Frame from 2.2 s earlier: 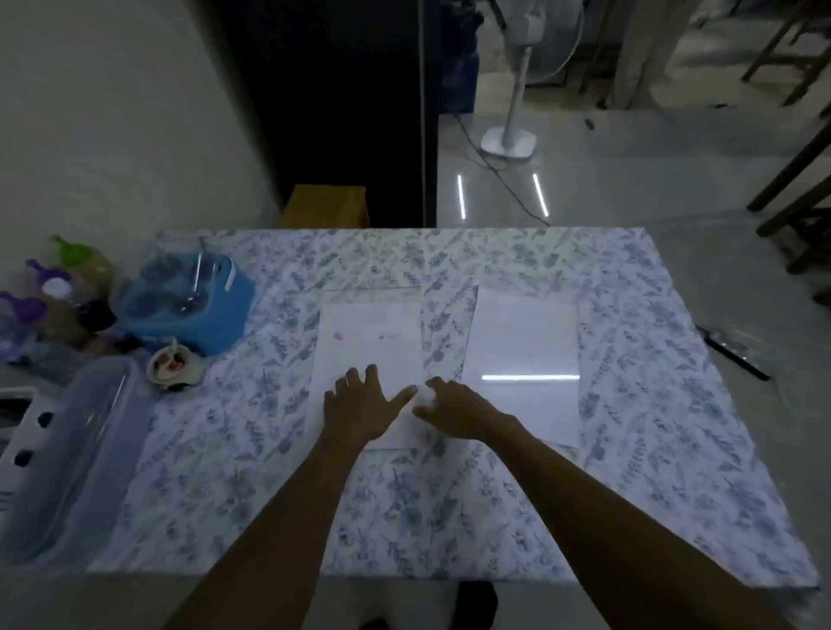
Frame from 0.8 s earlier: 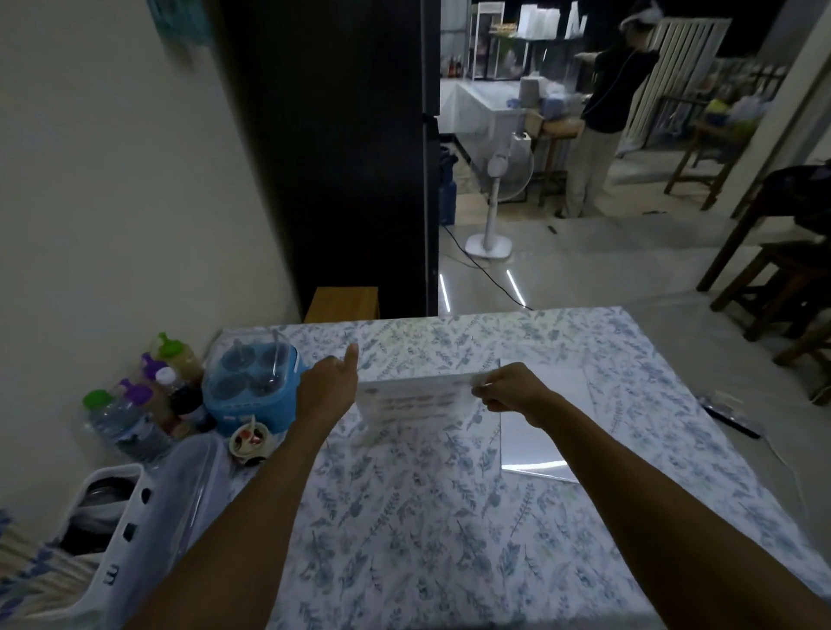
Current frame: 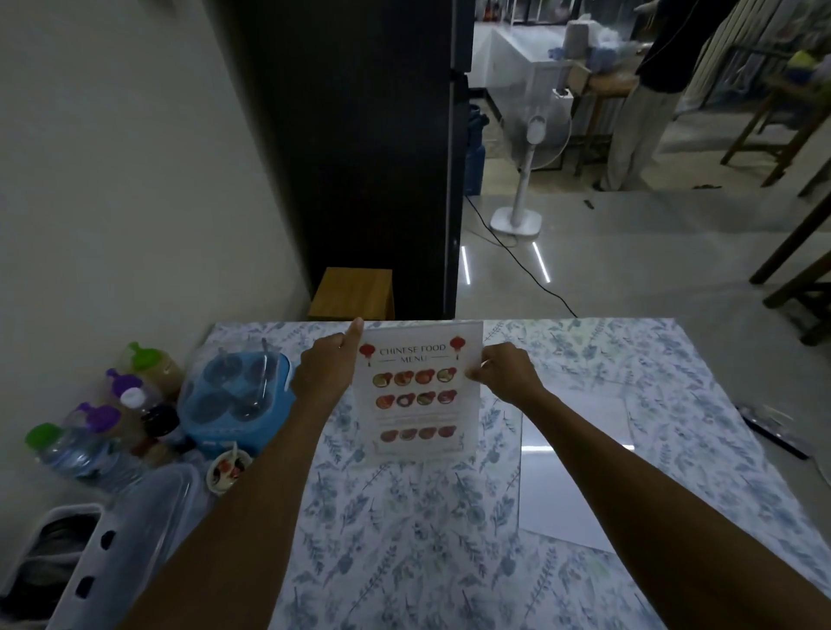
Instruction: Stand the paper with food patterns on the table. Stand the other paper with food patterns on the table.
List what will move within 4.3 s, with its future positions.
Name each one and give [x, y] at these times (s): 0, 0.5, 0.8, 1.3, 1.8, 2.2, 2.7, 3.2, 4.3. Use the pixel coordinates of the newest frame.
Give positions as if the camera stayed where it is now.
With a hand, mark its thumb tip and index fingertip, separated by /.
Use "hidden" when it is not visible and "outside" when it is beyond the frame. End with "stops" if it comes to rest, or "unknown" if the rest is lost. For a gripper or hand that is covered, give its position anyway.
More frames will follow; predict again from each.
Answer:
Thai food menu with yellow title: [571, 470] [571, 470] [571, 470] [571, 470] [571, 470] [581, 481] [604, 535] [601, 442] [590, 413]
left hand: [362, 314]/[359, 353] [358, 329]/[334, 348] [388, 396]/[351, 403] [545, 456]/[495, 447] [559, 455]/[526, 457] [540, 475]/[532, 479] [529, 554]/[554, 543] [577, 407]/[546, 427] [545, 404]/[508, 370]
right hand: [469, 373]/[475, 366] [471, 391]/[487, 365] [503, 452]/[522, 424] [626, 518]/[643, 499] [639, 493]/[652, 484] [677, 513]/[664, 507] [723, 593]/[705, 573] [693, 440]/[688, 450] [669, 435]/[685, 396]

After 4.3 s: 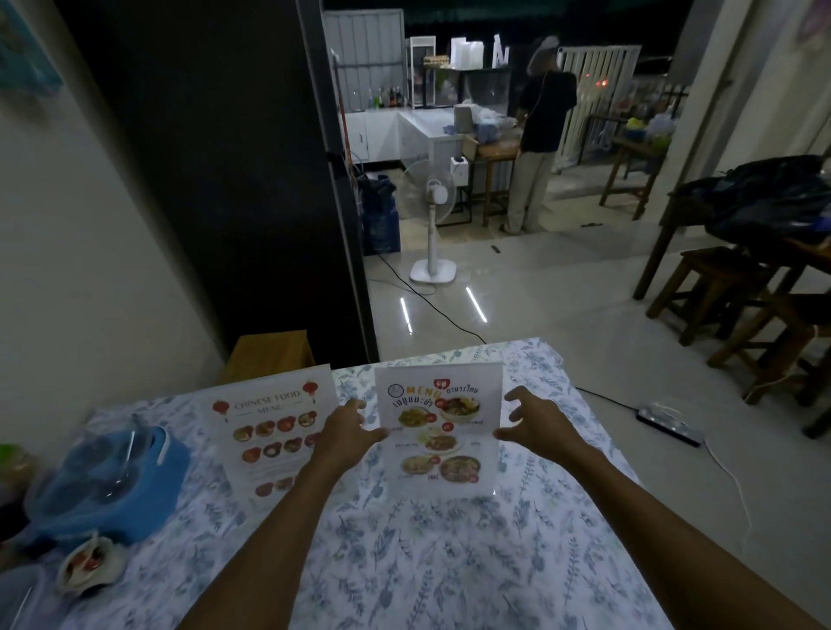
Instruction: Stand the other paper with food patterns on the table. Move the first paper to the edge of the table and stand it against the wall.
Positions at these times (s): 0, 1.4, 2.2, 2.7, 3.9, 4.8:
Thai food menu with yellow title: [439, 431] [496, 347] [513, 300] stops
left hand: [390, 429]/[363, 404] [464, 350]/[455, 354] [486, 309]/[476, 311] [481, 309]/[473, 314] [490, 287]/[464, 295] [187, 353]/[171, 342]
right hand: [493, 437]/[508, 401] [549, 344]/[553, 345] [554, 298]/[559, 301] [549, 302]/[553, 305] [563, 307]/[563, 298] [275, 356]/[286, 315]

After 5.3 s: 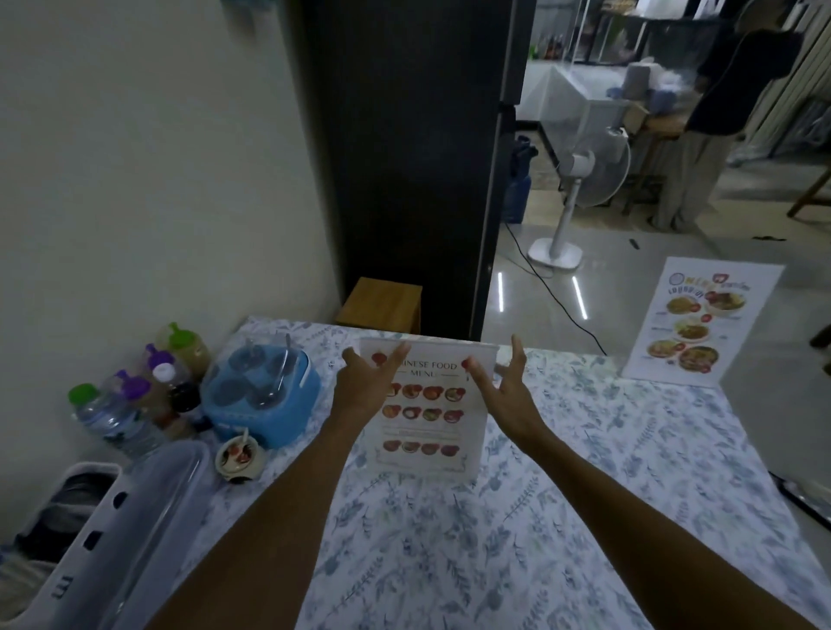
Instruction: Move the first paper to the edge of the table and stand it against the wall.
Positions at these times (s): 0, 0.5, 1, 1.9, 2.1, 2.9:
Chinese food menu with red lanterns: [423, 409] [408, 381] [337, 298] [271, 271] [257, 273] [250, 276]
left hand: [405, 343]/[360, 351] [381, 309]/[369, 330] [315, 241]/[312, 259] [244, 228]/[241, 242] [230, 235]/[226, 243] [215, 245]/[212, 252]
right hand: [470, 365]/[513, 335] [450, 322]/[439, 340] [374, 249]/[367, 267] [291, 243]/[299, 249] [275, 247]/[290, 255] [273, 259]/[287, 260]

